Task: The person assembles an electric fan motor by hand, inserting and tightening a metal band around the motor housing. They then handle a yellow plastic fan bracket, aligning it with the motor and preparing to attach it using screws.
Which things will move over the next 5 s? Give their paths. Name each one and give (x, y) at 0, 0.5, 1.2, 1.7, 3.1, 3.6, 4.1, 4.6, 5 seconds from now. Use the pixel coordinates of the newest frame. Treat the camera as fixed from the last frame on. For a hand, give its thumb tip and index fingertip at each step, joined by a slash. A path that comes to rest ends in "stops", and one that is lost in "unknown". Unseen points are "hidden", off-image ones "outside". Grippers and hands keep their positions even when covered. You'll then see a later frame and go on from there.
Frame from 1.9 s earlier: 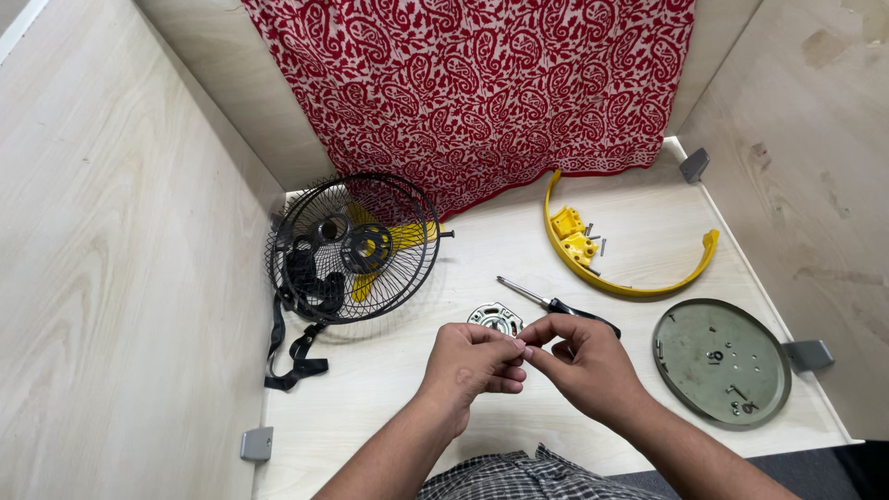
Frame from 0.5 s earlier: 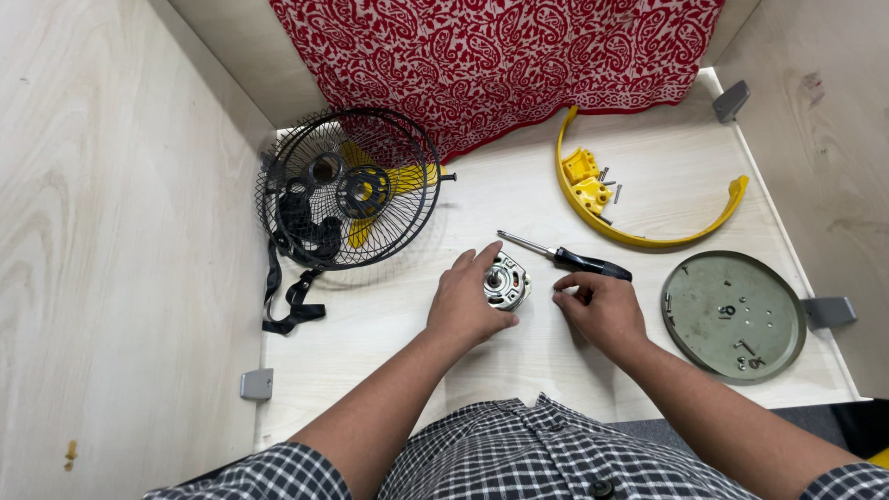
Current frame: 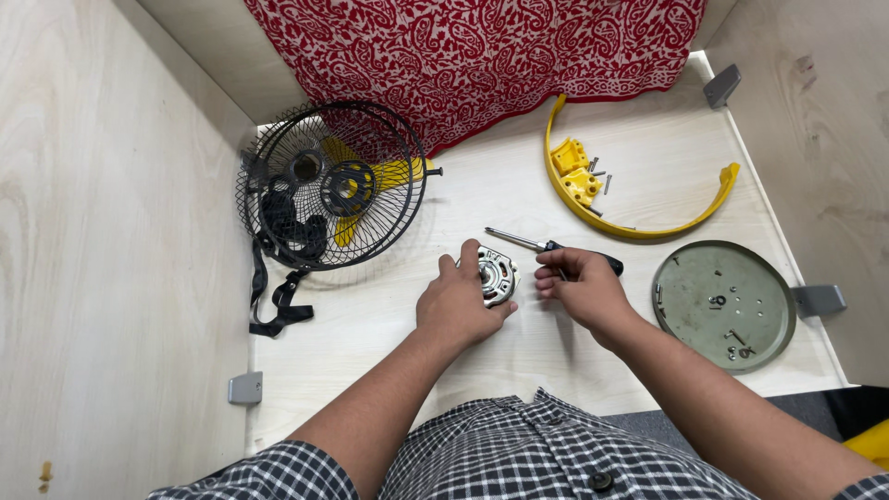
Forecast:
long metal screw: (554, 271) (532, 266) (518, 270) (517, 267) hidden hidden hidden hidden hidden
left hand: (515, 311)/(470, 241) (514, 311)/(471, 240) (516, 312)/(470, 244) (517, 312)/(471, 244) (504, 309)/(472, 239) (491, 309)/(464, 238) (504, 304)/(453, 243) (493, 300)/(484, 245) (495, 294)/(486, 239)
right hand: (550, 282)/(535, 261) (540, 265)/(531, 258) (536, 277)/(527, 267) (523, 268)/(524, 263) (514, 297)/(514, 261) (503, 300)/(504, 255) (501, 295)/(505, 255) (497, 285)/(500, 255) (494, 283)/(497, 251)

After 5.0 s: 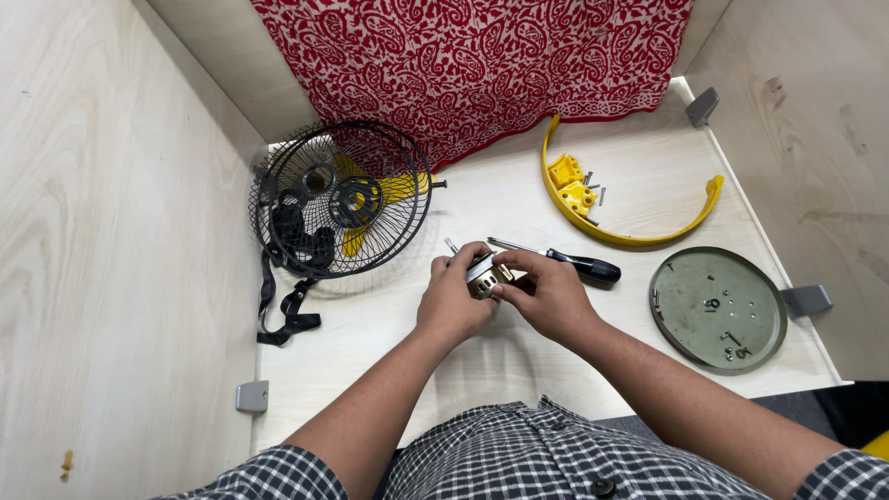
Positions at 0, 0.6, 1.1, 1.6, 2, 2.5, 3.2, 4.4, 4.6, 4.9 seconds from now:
left hand: (494, 302)/(485, 249) (502, 309)/(490, 253) (495, 311)/(487, 256) (506, 313)/(490, 254) (509, 313)/(489, 255) (506, 314)/(495, 255) (506, 312)/(496, 258) (510, 309)/(496, 261) (511, 306)/(496, 261) (511, 298)/(495, 260)
right hand: (493, 291)/(495, 260) (549, 287)/(547, 276) (557, 301)/(558, 290) (559, 296)/(561, 292) (565, 298)/(568, 295) (520, 283)/(522, 277) (518, 281)/(519, 277) (518, 279)/(520, 278) (519, 282)/(518, 280) (513, 290)/(516, 277)

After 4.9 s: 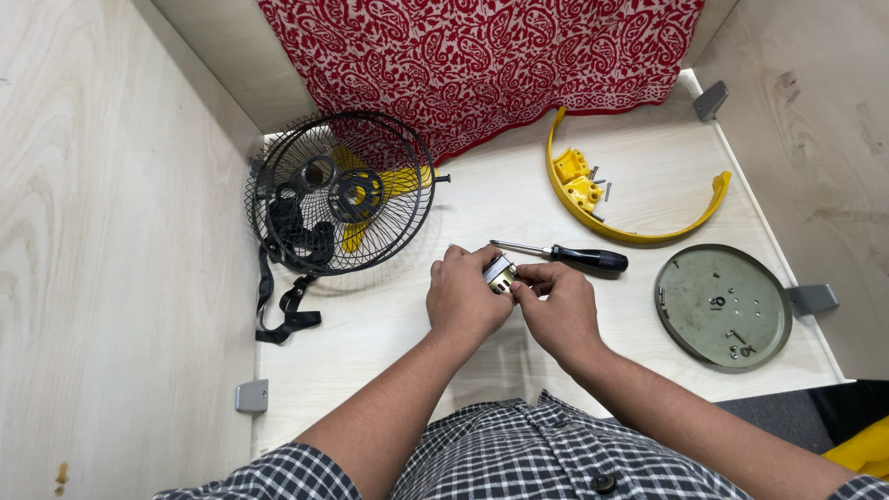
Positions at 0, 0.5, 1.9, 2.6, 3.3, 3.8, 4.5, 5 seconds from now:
metal fan motor: (499, 274) (501, 277) (500, 297) stops
left hand: (514, 295)/(497, 255) (520, 306)/(498, 260) (514, 297)/(483, 284) stops
right hand: (516, 286)/(518, 273) (521, 279)/(513, 272) (515, 276)/(513, 277) (516, 273)/(519, 280) (511, 275)/(517, 275) (514, 280)/(505, 271) (515, 286)/(505, 274) (517, 297)/(505, 290)

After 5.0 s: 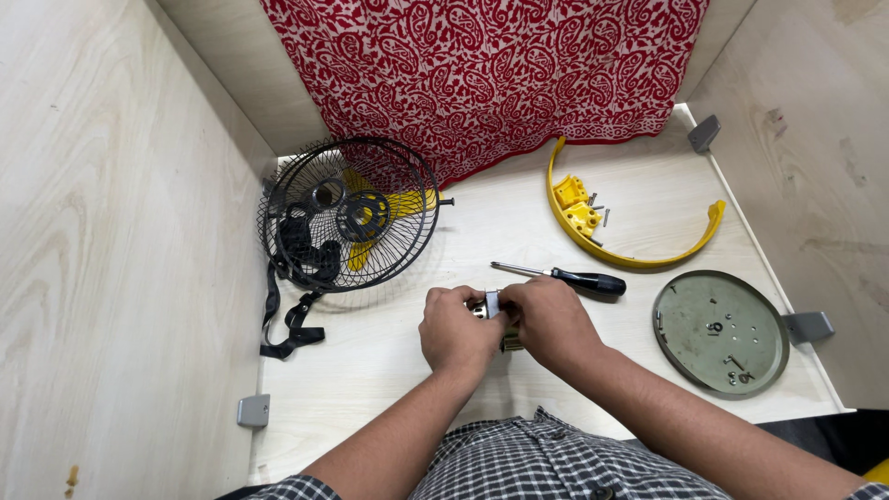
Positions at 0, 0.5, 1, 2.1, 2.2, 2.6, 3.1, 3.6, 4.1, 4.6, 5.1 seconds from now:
metal fan motor: (496, 317) (498, 316) (498, 318) (491, 320) (495, 322) (492, 313) (475, 313) (486, 313) (509, 317) stops
long metal screw: hidden (506, 294) (512, 299) (526, 302) (522, 302) (514, 289) (503, 297) (513, 289) stops
left hand: (508, 318)/(481, 307) (514, 314)/(480, 303) (516, 323)/(480, 301) (497, 311)/(470, 294) (494, 315)/(477, 297) (483, 304)/(480, 283) (454, 270)/(468, 281) (497, 298)/(483, 280) (523, 304)/(510, 280) stops
right hand: (516, 315)/(505, 308) (518, 298)/(513, 290) (533, 301)/(522, 296) (531, 302)/(523, 294) (530, 304)/(521, 294) (523, 292)/(519, 283) (509, 297)/(501, 289) (517, 289)/(514, 278) (518, 273)/(519, 258) (515, 282)/(513, 263) (517, 281)/(511, 267)

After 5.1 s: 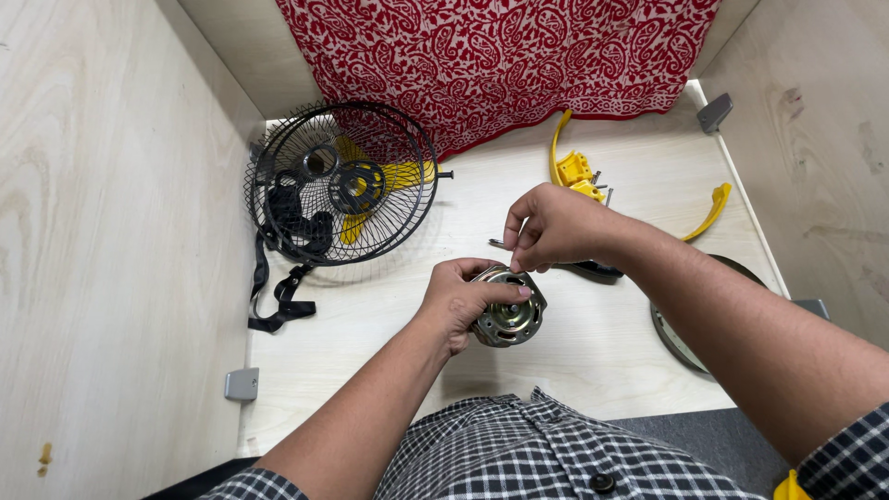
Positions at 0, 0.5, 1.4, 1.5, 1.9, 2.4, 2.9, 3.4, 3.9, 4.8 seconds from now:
metal fan motor: (507, 307) (506, 304) (507, 296) (507, 296) (505, 300) (506, 306) (503, 306) (504, 307) (489, 287) (509, 293)
left hand: (527, 295)/(509, 271) (524, 293)/(511, 269) (520, 278)/(511, 261) (518, 277)/(510, 262) (519, 280)/(512, 263) (516, 285)/(498, 268) (514, 288)/(503, 272) (517, 287)/(506, 272) (503, 279)/(470, 263) (521, 323)/(491, 268)
right hand: (520, 268)/(514, 253) (516, 268)/(522, 266) (538, 275)/(505, 252) (537, 274)/(511, 253) (546, 283)/(512, 259) (549, 294)/(518, 264) (547, 294)/(516, 264) (547, 294)/(517, 268) (483, 336)/(507, 262) (513, 331)/(520, 248)

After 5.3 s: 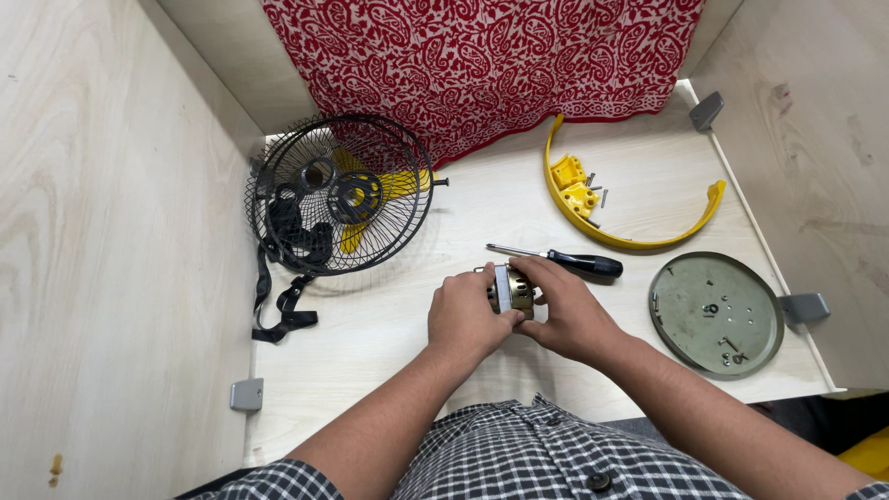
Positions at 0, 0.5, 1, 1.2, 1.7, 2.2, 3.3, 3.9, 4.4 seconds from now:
left hand: (519, 320)/(490, 266) (521, 320)/(495, 268) (525, 323)/(501, 279) (527, 321)/(497, 273) (520, 333)/(493, 266) (527, 336)/(494, 276) (516, 325)/(491, 275) (524, 327)/(496, 300) (523, 326)/(495, 295)

